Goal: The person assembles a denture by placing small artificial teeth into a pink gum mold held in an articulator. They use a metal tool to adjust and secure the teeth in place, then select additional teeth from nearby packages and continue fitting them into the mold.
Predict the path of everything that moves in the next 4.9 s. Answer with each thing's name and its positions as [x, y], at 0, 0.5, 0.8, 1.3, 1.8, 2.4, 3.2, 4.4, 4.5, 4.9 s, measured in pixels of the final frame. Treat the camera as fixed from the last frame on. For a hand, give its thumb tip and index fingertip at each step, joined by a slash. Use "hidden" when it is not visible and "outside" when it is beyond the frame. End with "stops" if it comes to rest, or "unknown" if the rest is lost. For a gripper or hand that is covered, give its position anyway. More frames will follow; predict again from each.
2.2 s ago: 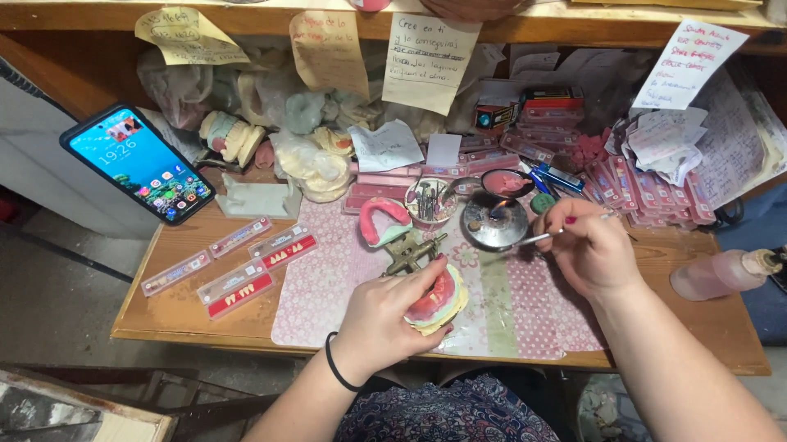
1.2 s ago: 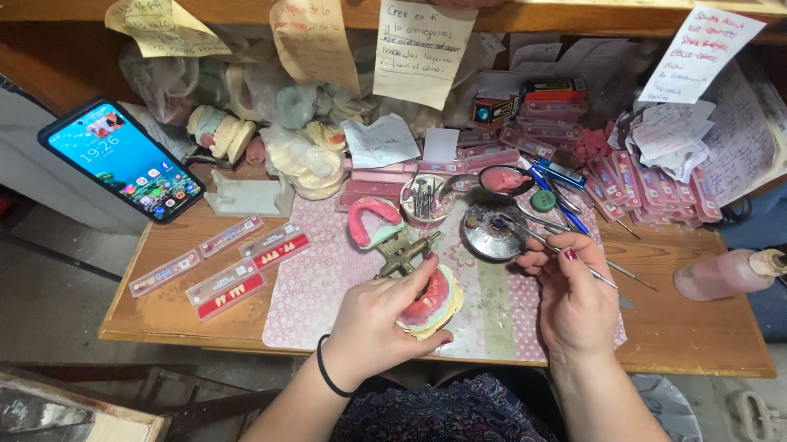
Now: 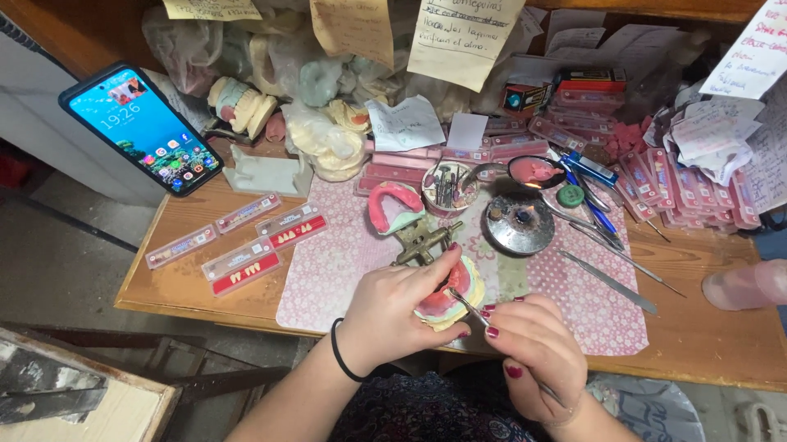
slim metal wax tool: [502, 339] [499, 337] [500, 338] [626, 213] [608, 211] [520, 329] [522, 347] [523, 329] [525, 330] [521, 336]
right hand: [514, 365]/[490, 337] [509, 361]/[486, 338] [515, 364]/[489, 336] [635, 213]/[616, 200] [613, 207]/[594, 196] [535, 350]/[515, 329] [534, 370]/[509, 347] [538, 346]/[518, 331] [541, 346]/[521, 333] [533, 355]/[513, 341]

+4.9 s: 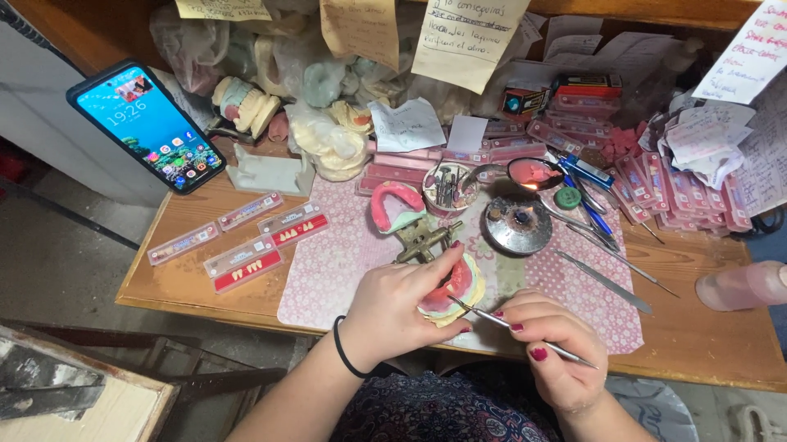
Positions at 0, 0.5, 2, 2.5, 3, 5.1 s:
articulator with pink wax denture molds: [429, 247] [430, 246] [431, 248] [428, 248] [425, 248] [410, 259]
slim metal wax tool: [521, 331] [532, 319] [621, 239] [632, 223] [591, 258] [579, 254]
left hand: [468, 324]/[461, 249] [468, 324]/[462, 249] [454, 320]/[466, 252] [433, 319]/[463, 263] [446, 350]/[445, 267] [244, 281]/[250, 272]
right hand: [534, 349]/[514, 337] [546, 336]/[530, 322] [618, 240]/[605, 221] [641, 245]/[627, 217] [594, 264]/[585, 251] [623, 253]/[616, 237]

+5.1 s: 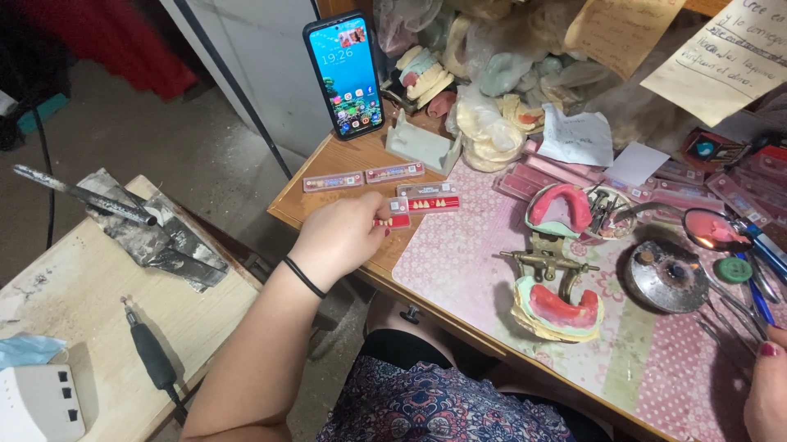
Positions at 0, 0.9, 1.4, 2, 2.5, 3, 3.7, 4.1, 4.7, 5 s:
small artificial tooth: hidden hidden hidden hidden hidden hidden hidden hidden [626, 284] [637, 271]
left hand: [378, 226]/[382, 221] [378, 218]/[383, 224] [377, 216]/[379, 224] [365, 212]/[380, 209] [364, 216]/[381, 206] [379, 221]/[382, 215] [391, 216]/[388, 218] [462, 236]/[462, 229] [619, 301]/[631, 298] [634, 288]/[640, 264]
right hand: [772, 349]/[767, 330] [758, 347]/[757, 332] [756, 344]/[757, 332] [761, 347]/[761, 332] [762, 347]/[762, 333] [760, 346]/[758, 333] [762, 345]/[759, 334] [746, 355]/[738, 345] [645, 300]/[640, 293] [648, 280]/[647, 280]

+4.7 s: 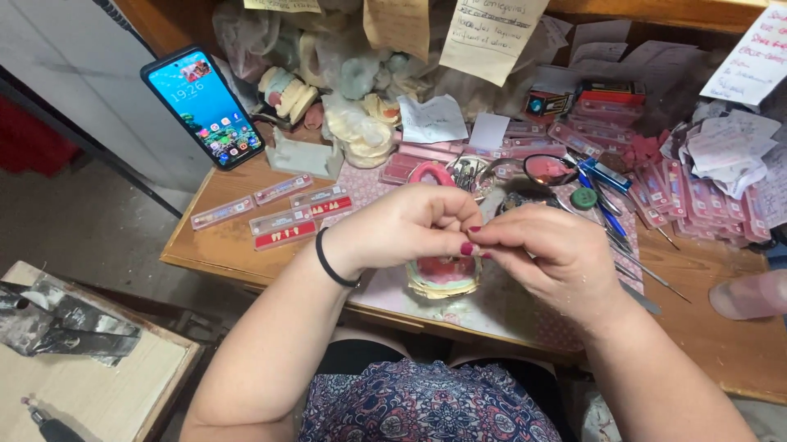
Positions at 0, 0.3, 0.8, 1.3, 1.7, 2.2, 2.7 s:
small artificial tooth: [469, 233] [480, 221] [460, 265] stops
left hand: [469, 249]/[477, 244] [481, 235]/[484, 214] [452, 327]/[447, 222] [450, 317]/[445, 225] [451, 317]/[446, 230] stops
right hand: [483, 242]/[476, 237] [491, 226]/[485, 225] [467, 261]/[468, 263] [461, 262]/[463, 260] [467, 262]/[465, 256] [462, 262]/[462, 261] [462, 261]/[465, 263]

